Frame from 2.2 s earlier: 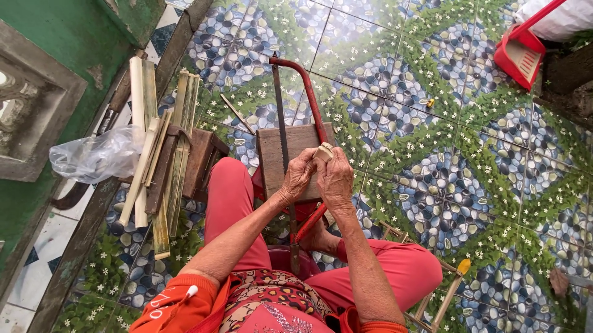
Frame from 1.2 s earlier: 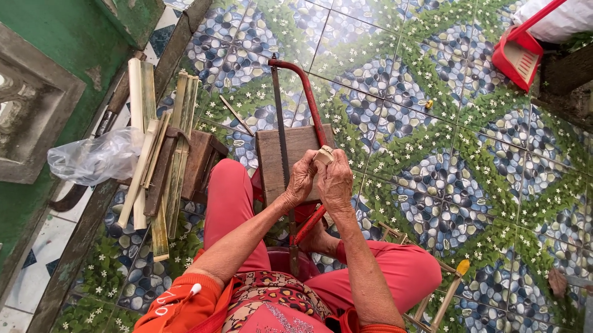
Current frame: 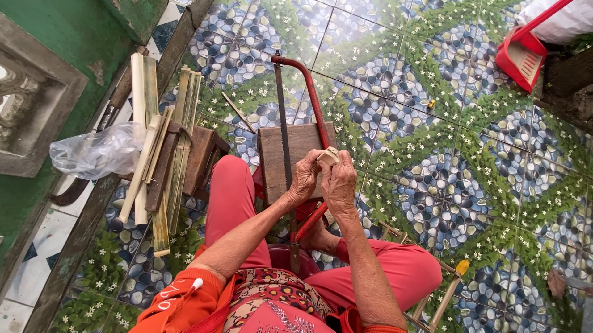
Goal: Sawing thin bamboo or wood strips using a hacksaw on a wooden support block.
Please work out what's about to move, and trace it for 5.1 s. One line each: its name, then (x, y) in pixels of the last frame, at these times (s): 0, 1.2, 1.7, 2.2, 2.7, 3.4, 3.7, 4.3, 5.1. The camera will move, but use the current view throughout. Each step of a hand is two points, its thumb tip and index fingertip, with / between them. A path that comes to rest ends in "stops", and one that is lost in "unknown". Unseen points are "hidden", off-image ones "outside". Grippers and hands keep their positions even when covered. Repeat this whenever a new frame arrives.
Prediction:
red-framed hacksaw: (320, 119) (320, 119) (322, 126) (333, 98) (360, 101) (475, 134) (431, 139) (401, 148) (393, 145)
small bundle of bamboo strips: (328, 158) (250, 109) (217, 104) (205, 106) (206, 112) (310, 160) (307, 163) (305, 157) (305, 157)
left hand: (323, 158)/(330, 155) (229, 99)/(240, 94) (200, 98)/(215, 93) (184, 96)/(193, 89) (214, 115)/(228, 114) (326, 156)/(324, 161) (322, 157)/(323, 161) (320, 159)/(322, 158) (313, 159)/(322, 160)
right hand: (322, 160)/(325, 161) (313, 220)/(331, 214) (289, 219)/(284, 222) (316, 215)/(321, 208) (408, 233)/(414, 230) (417, 255)/(423, 251) (374, 247)/(381, 242) (353, 240)/(360, 237) (350, 243)/(355, 240)

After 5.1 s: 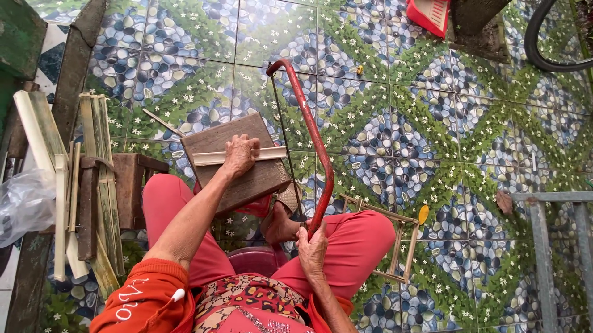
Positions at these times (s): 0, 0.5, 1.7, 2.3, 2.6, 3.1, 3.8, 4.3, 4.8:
left hand: (249, 156)/(257, 154) (252, 152)/(258, 153) (266, 149)/(268, 149) (272, 147)/(278, 147) stops

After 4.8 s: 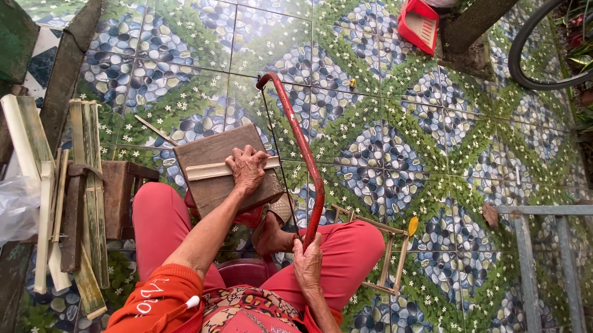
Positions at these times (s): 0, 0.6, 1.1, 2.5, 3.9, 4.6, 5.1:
left hand: (263, 159)/(270, 161) (262, 160)/(269, 162) (264, 158)/(269, 161) (264, 165)/(265, 156) (269, 165)/(266, 156) stops
right hand: (298, 239)/(304, 239) (297, 234)/(305, 233) (296, 237)/(302, 235) (293, 232)/(300, 232) (293, 229)/(300, 229) (296, 231)/(302, 229) (292, 222)/(300, 222)

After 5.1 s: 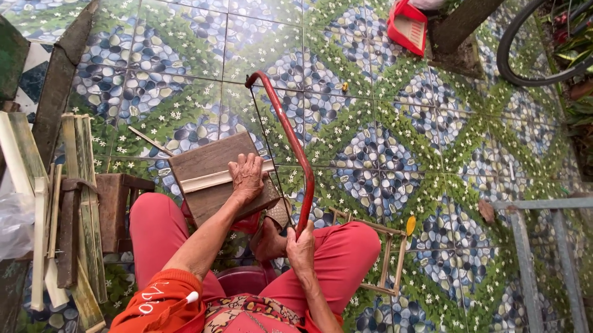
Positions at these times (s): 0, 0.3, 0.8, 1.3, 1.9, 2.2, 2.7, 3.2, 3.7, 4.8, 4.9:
red-framed hacksaw: (291, 134) (293, 138) (293, 137) (296, 143) (293, 141) (295, 145) (300, 145) (304, 141) (313, 140) (277, 135) (262, 141)
small bundle of bamboo strips: (227, 177) (228, 176) (227, 176) (227, 175) (227, 176) (226, 176) (228, 176) (231, 182) (230, 179) (192, 161) (183, 167)
left hand: (266, 175)/(262, 165) (264, 174)/(260, 165) (263, 171)/(259, 166) (264, 171)/(259, 165) (264, 170)/(258, 164) (262, 171)/(260, 166) (263, 172)/(259, 164) (259, 178)/(261, 165) (259, 176)/(268, 164) (197, 130)/(192, 129) (185, 134)/(178, 134)
right hand: (289, 228)/(297, 228) (292, 234)/(298, 235) (290, 231)/(297, 231) (291, 244)/(297, 243) (290, 239)/(296, 239) (294, 244)/(300, 243) (300, 245)/(305, 245) (302, 245)/(308, 246) (305, 245)/(311, 245) (270, 244)/(281, 241) (260, 246)/(272, 242)

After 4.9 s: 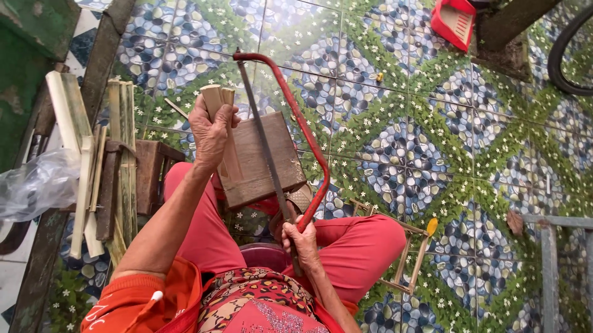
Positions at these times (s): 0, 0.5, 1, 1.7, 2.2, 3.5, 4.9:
red-framed hacksaw: (300, 118) (257, 123) (258, 124) (248, 121) stops
small bundle of bamboo strips: (224, 135) (197, 140) (212, 144) (254, 164) (258, 168) (254, 162) (260, 162)
left hand: (230, 103)/(224, 102) (200, 109)/(193, 108) (213, 111)/(207, 111) (244, 125)/(240, 120) (247, 128)/(246, 124) (237, 117)/(252, 118) (270, 140)/(268, 152)
right hand: (285, 223)/(296, 221) (262, 231)/(274, 225) (261, 232)/(271, 226) (291, 201)/(275, 189) (289, 200)/(274, 199) (270, 204)/(277, 188) (295, 182)/(275, 184)

